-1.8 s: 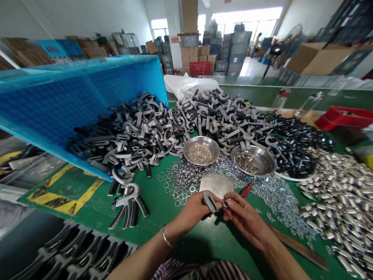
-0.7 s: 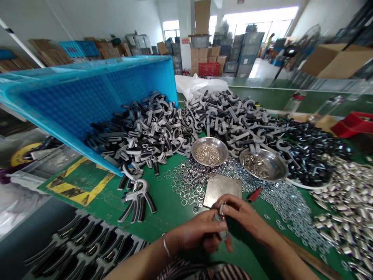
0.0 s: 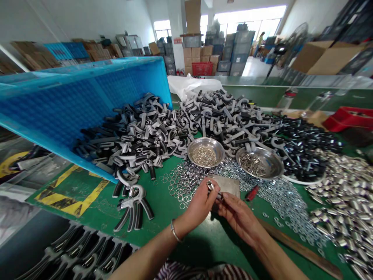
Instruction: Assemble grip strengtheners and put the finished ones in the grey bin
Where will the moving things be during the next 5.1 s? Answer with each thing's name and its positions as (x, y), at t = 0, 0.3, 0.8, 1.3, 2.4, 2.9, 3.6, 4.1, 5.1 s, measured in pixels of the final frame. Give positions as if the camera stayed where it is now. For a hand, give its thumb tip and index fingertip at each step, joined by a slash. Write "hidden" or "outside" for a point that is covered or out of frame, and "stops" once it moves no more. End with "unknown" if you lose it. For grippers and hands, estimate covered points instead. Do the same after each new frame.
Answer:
grey and black short gripper handle: (213, 202) (212, 204) (215, 203) (225, 209) (225, 216) (218, 224) (209, 215) (213, 216) (216, 221)
steel coil spring: (212, 187) (208, 190) (209, 185) (219, 189) (219, 199) (214, 208) (204, 201) (209, 204) (212, 211)
black adjustment screw knob: hidden hidden hidden (296, 164) (240, 218) (225, 225) (219, 214) (222, 218) (223, 220)
left hand: (218, 187)/(219, 189) (214, 189)/(216, 192) (217, 183)/(217, 190) (231, 188)/(229, 197) (226, 200)/(226, 204) (226, 209)/(223, 213) (212, 199)/(211, 204) (220, 204)/(220, 207) (220, 207)/(219, 211)
right hand: (224, 195)/(217, 195) (220, 202)/(219, 199) (263, 193)/(258, 186) (297, 166)/(299, 167) (237, 226)/(234, 214) (226, 217)/(218, 233) (217, 225)/(221, 224) (224, 216)/(225, 242) (226, 214)/(220, 234)

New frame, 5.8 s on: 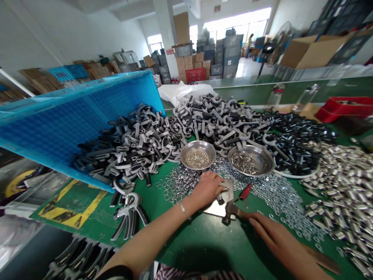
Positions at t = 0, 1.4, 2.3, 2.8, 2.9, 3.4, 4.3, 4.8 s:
grey and black short gripper handle: (219, 191) (216, 193) (222, 202) (231, 214) (232, 217) (243, 232) (213, 243) (217, 247)
grey and black hooked gripper handle: hidden hidden hidden (212, 134) (211, 133) (196, 225) (192, 242) (202, 237)
steel coil spring: (224, 188) (224, 190) (236, 206) hidden hidden hidden (206, 214) (210, 215)
wooden-handled claw hammer: (268, 228) (275, 221) stops
left hand: (223, 188)/(221, 183) (225, 201)/(216, 179) (225, 201)/(220, 175) (212, 135)/(217, 131) (210, 130)/(212, 126) (196, 225)/(207, 215) (191, 208)/(201, 215) (200, 211)/(208, 221)
right hand: (251, 223)/(246, 221) (276, 229)/(268, 211) (235, 210)/(230, 202) unknown

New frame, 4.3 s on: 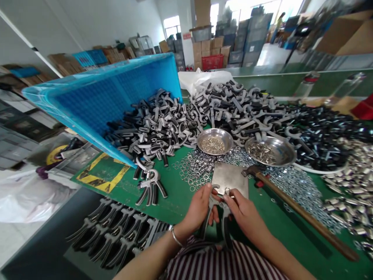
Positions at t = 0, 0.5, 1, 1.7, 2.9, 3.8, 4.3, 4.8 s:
grey and black short gripper handle: (226, 219) (230, 223) (237, 230) (228, 190) (228, 190) (229, 189) (229, 192) (234, 186)
grey and black hooked gripper handle: (207, 215) (216, 212) (230, 217) (219, 179) (219, 179) (226, 171) (231, 171) (232, 178)
steel coil spring: (224, 191) (228, 193) (241, 222) hidden (235, 172) hidden hidden hidden
wooden-handled claw hammer: (294, 206) (294, 206) (294, 206) (294, 206) (294, 206) (294, 206) (289, 201) (281, 190)
left hand: (211, 184)/(218, 193) (219, 188)/(224, 198) (232, 219)/(233, 207) (254, 152)/(251, 154) (229, 156)/(227, 158) (227, 171)/(227, 174) (236, 183)/(233, 177) (235, 187)/(224, 166)
right hand: (225, 196)/(228, 204) (229, 198)/(231, 204) (231, 217)/(219, 206) (265, 152)/(266, 153) (255, 163)/(249, 163) (239, 167)/(241, 166) (263, 182)/(261, 179) (256, 182)/(247, 170)

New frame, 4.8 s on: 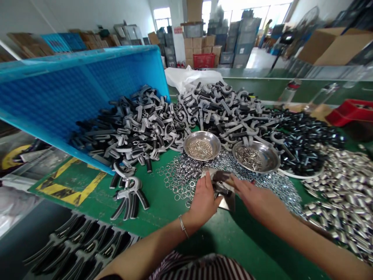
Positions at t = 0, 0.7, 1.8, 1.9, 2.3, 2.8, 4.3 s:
grey and black short gripper handle: (220, 194) (204, 197) stops
grey and black hooked gripper handle: (218, 186) (220, 198) (217, 200) (218, 201) (219, 198) stops
wooden-handled claw hammer: (265, 202) (276, 228) stops
red-handled awl: (246, 190) (247, 190) (222, 177) (216, 177) (227, 167) (229, 169) (236, 181)
left hand: (221, 196)/(210, 174) (211, 193)/(212, 180) (211, 195)/(208, 183) (211, 195)/(208, 184) (211, 195)/(208, 183) (211, 195)/(209, 182) (206, 176)/(205, 170)
right hand: (242, 191)/(233, 179) (259, 187)/(248, 183) (214, 178)/(217, 180) (210, 178)/(212, 178) (223, 167)/(222, 170) (224, 172)/(223, 175) (243, 179)/(246, 177)

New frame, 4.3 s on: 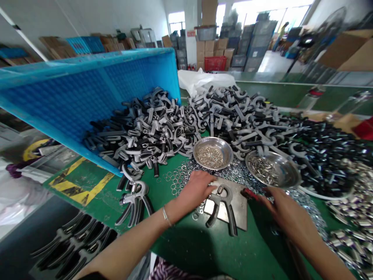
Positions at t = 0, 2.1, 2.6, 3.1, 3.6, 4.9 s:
grey and black hooked gripper handle: (230, 212) (237, 223) (232, 217) (231, 217) (231, 219) (231, 213)
wooden-handled claw hammer: (295, 257) (295, 257) (295, 257) (295, 257) (295, 257) (283, 245)
red-handled awl: (250, 194) (263, 240) stops
left hand: (217, 186)/(216, 180) (202, 197)/(202, 195) (223, 198)/(219, 197) (214, 205)/(224, 197) (215, 208)/(224, 198) (209, 153)/(210, 154)
right hand: (259, 193)/(262, 191) (257, 217)/(253, 220) (227, 199)/(227, 202) (224, 200)/(223, 200) (236, 213)/(223, 200) (288, 259)/(281, 250)

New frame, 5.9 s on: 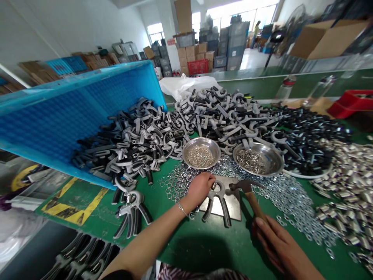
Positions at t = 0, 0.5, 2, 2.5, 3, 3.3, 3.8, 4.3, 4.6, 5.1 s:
grey and black short gripper handle: (209, 206) (209, 206) (120, 220) (122, 222) stops
grey and black hooked gripper handle: (224, 207) (225, 206) (138, 207) (143, 209) stops
steel coil spring: (213, 187) hidden (124, 195) (124, 196) stops
wooden-handled claw hammer: (260, 218) (261, 219) (280, 249) stops
grey and black short gripper handle: hidden hidden hidden hidden (139, 178) (217, 179) (240, 176) (230, 178) (214, 196) (208, 230)
steel coil spring: hidden hidden hidden hidden (317, 187) (290, 195) (258, 201) (249, 210) (240, 214) (219, 233)
left hand: (214, 179)/(214, 181) (215, 184)/(214, 184) (122, 211)/(122, 206) (158, 176)/(152, 174) (141, 187)/(145, 175) (216, 180)/(217, 177) (234, 172)/(238, 172) (225, 175)/(229, 173) (222, 193)/(221, 192) (217, 235)/(217, 228)

